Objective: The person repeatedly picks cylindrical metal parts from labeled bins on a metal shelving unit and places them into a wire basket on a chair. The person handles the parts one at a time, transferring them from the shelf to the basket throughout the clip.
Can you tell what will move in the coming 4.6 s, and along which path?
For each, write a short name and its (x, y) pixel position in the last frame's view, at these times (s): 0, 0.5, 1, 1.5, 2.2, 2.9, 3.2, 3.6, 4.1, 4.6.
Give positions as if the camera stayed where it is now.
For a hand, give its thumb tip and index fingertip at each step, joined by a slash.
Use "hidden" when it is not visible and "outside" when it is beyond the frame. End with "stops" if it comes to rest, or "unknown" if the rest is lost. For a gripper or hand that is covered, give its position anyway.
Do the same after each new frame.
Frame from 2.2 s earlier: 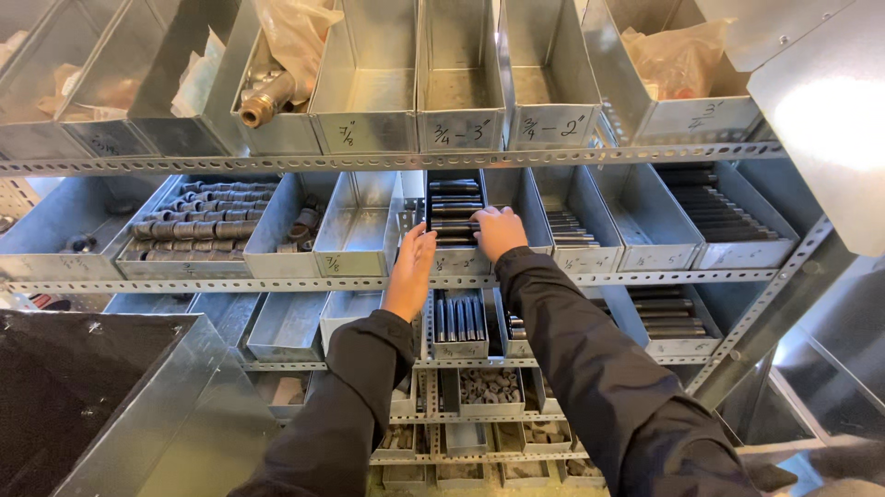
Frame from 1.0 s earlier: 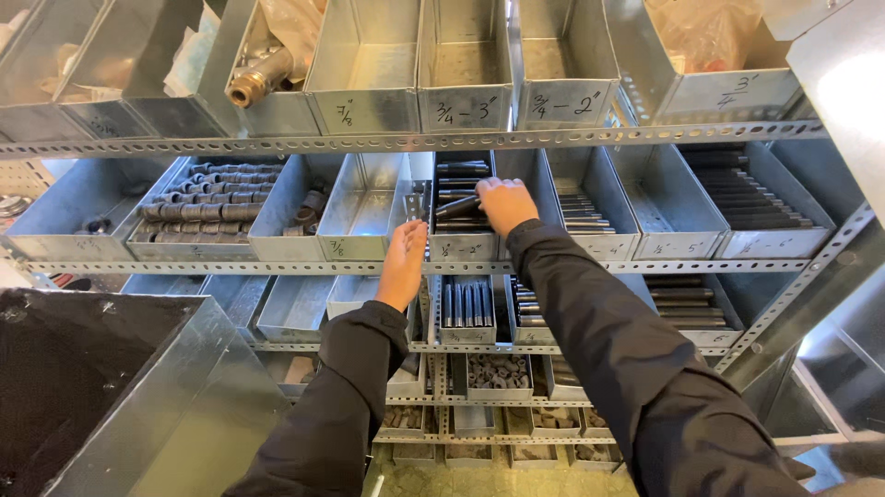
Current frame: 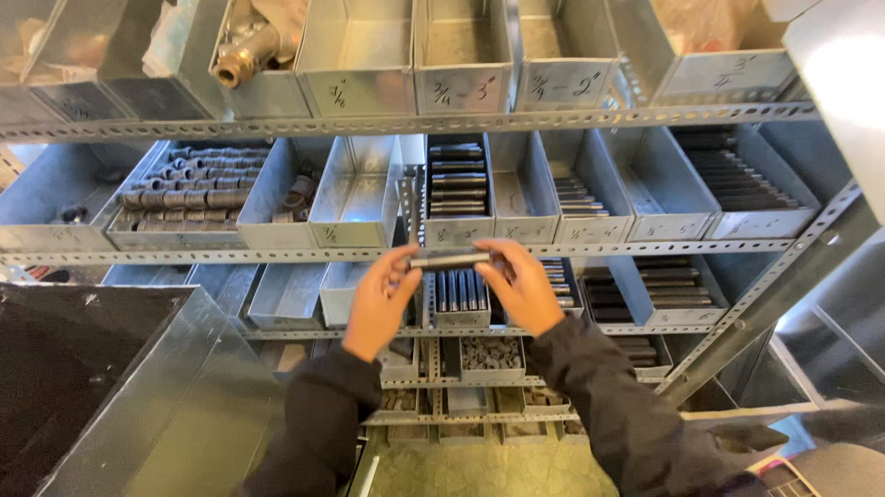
dark threaded metal pipe: (449, 258) (442, 391) (504, 486) outside outside outside outside outside outside hidden
left hand: (415, 271)/(414, 251) (407, 395)/(415, 381) (465, 466)/(467, 482) outside outside outside outside outside outside/(617, 463) (488, 455)/(458, 418)
right hand: (480, 267)/(478, 246) (476, 408)/(476, 380) outside/(529, 494) outside outside outside outside outside outside (616, 443)/(574, 413)

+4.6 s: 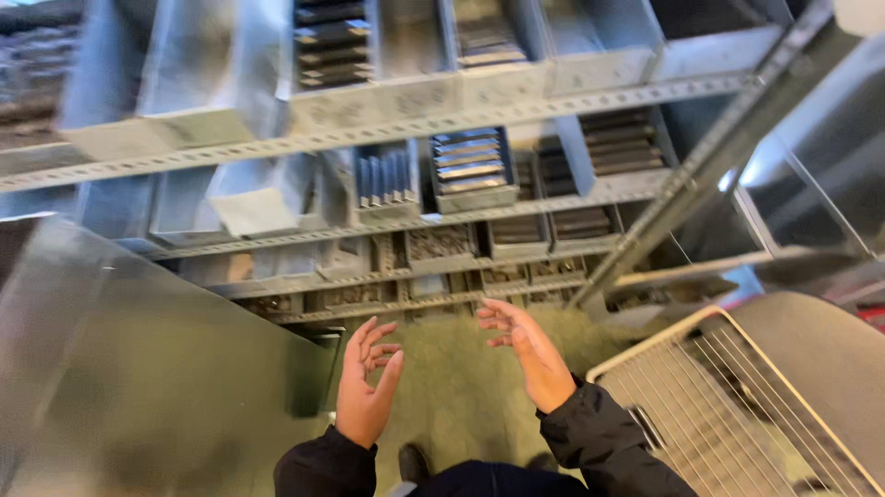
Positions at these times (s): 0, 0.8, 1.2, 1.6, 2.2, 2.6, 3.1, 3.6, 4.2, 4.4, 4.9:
dark threaded metal pipe: hidden hidden hidden hidden (347, 27) (335, 23) (318, 92) (304, 206) (389, 325) (446, 362) (591, 414)
left hand: (396, 352)/(372, 318) (258, 229)/(254, 196) (303, 123)/(288, 93) (318, 58)/(311, 33) (326, 49)/(313, 29) (314, 34)/(304, 17) (304, 107)/(304, 85) (278, 226)/(273, 192) (361, 328)/(375, 306) (413, 358)/(427, 332) (545, 408)/(544, 371)
right hand: (515, 331)/(487, 302) (361, 212)/(368, 173) (354, 107)/(364, 84) (348, 69)/(352, 55) (381, 47)/(366, 47) (368, 46)/(376, 39) (365, 79)/(362, 61) (370, 212)/(370, 181) (434, 348)/(450, 324) (482, 394)/(497, 369) (591, 447)/(607, 426)

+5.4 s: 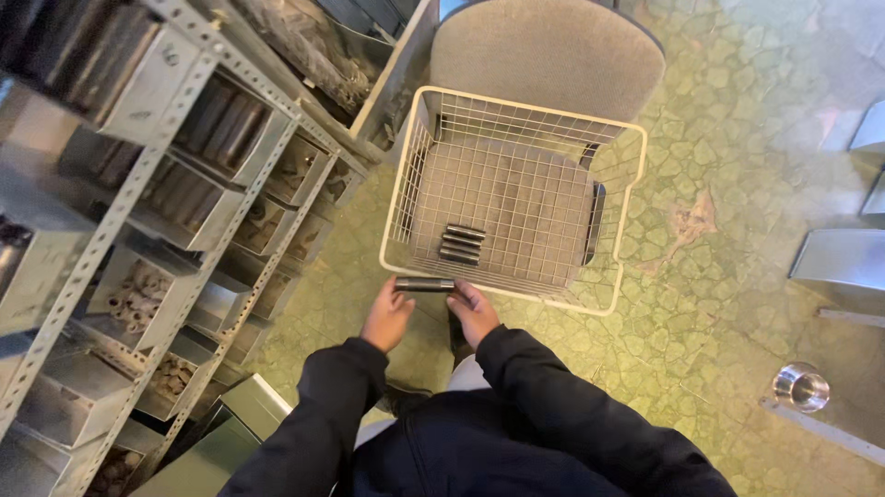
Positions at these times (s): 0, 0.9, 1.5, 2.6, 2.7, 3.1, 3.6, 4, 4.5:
dark threaded metal pipe: (426, 284) (458, 250) (449, 256) stops
left hand: (414, 303)/(398, 276) (448, 257)/(436, 242) (429, 262)/(418, 243) outside outside outside outside outside outside
right hand: (447, 297)/(457, 279) (468, 257)/(477, 244) (485, 275)/(488, 262) outside outside outside outside outside outside

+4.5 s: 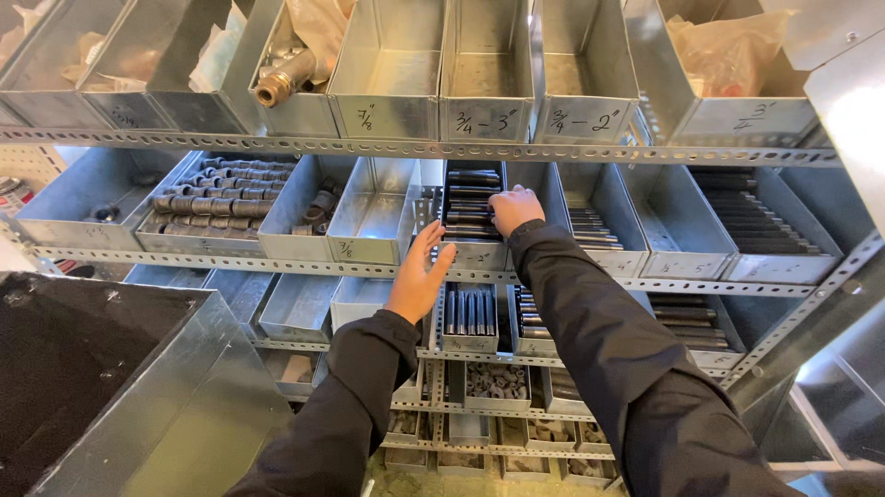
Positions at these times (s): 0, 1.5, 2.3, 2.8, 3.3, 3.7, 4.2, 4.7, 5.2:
dark threaded metal pipe: (470, 207) (474, 318) (510, 491) outside outside outside outside outside outside
left hand: (452, 246)/(438, 222) (442, 329)/(442, 308) (480, 482)/(486, 468) outside outside outside outside outside outside
right hand: (494, 223)/(494, 208) (506, 331)/(500, 313) outside outside outside outside outside outside outside

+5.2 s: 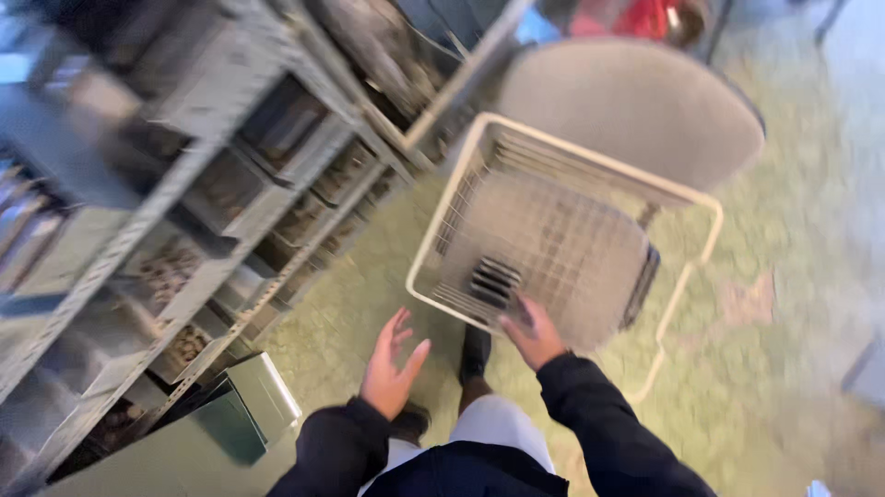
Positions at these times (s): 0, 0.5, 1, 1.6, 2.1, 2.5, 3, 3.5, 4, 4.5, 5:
left hand: (424, 346)/(402, 313) outside/(147, 462) outside outside outside outside outside outside outside outside outside
right hand: (503, 320)/(514, 293) (294, 423)/(287, 348) outside outside outside outside outside outside outside outside outside

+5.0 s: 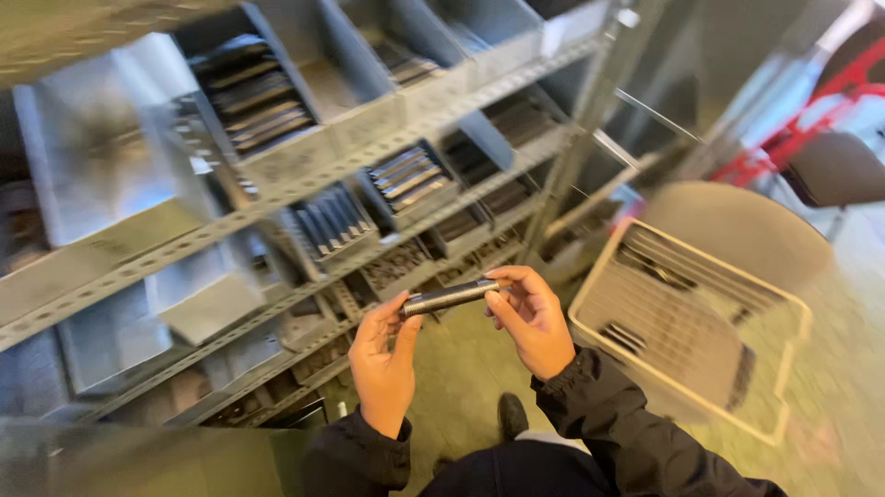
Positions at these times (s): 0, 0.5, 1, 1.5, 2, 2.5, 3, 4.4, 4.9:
dark threaded metal pipe: (451, 295) (575, 315) (649, 311) (620, 337) (604, 362) (610, 363) (613, 363) hidden hidden
left hand: (416, 322)/(404, 296) (546, 326)/(537, 310) (626, 310)/(611, 303) (606, 337)/(592, 324) (596, 349)/(585, 349) (599, 356)/(588, 355) (603, 350)/(588, 359) (471, 317)/(459, 304) (307, 320)/(303, 303)
right hand: (492, 298)/(487, 278) (609, 332)/(607, 305) (677, 339)/(679, 316) (640, 354)/(636, 344) (615, 376)/(612, 374) (623, 376)/(621, 371) (625, 374)/(625, 372) (532, 271)/(506, 235) (362, 260)/(351, 204)

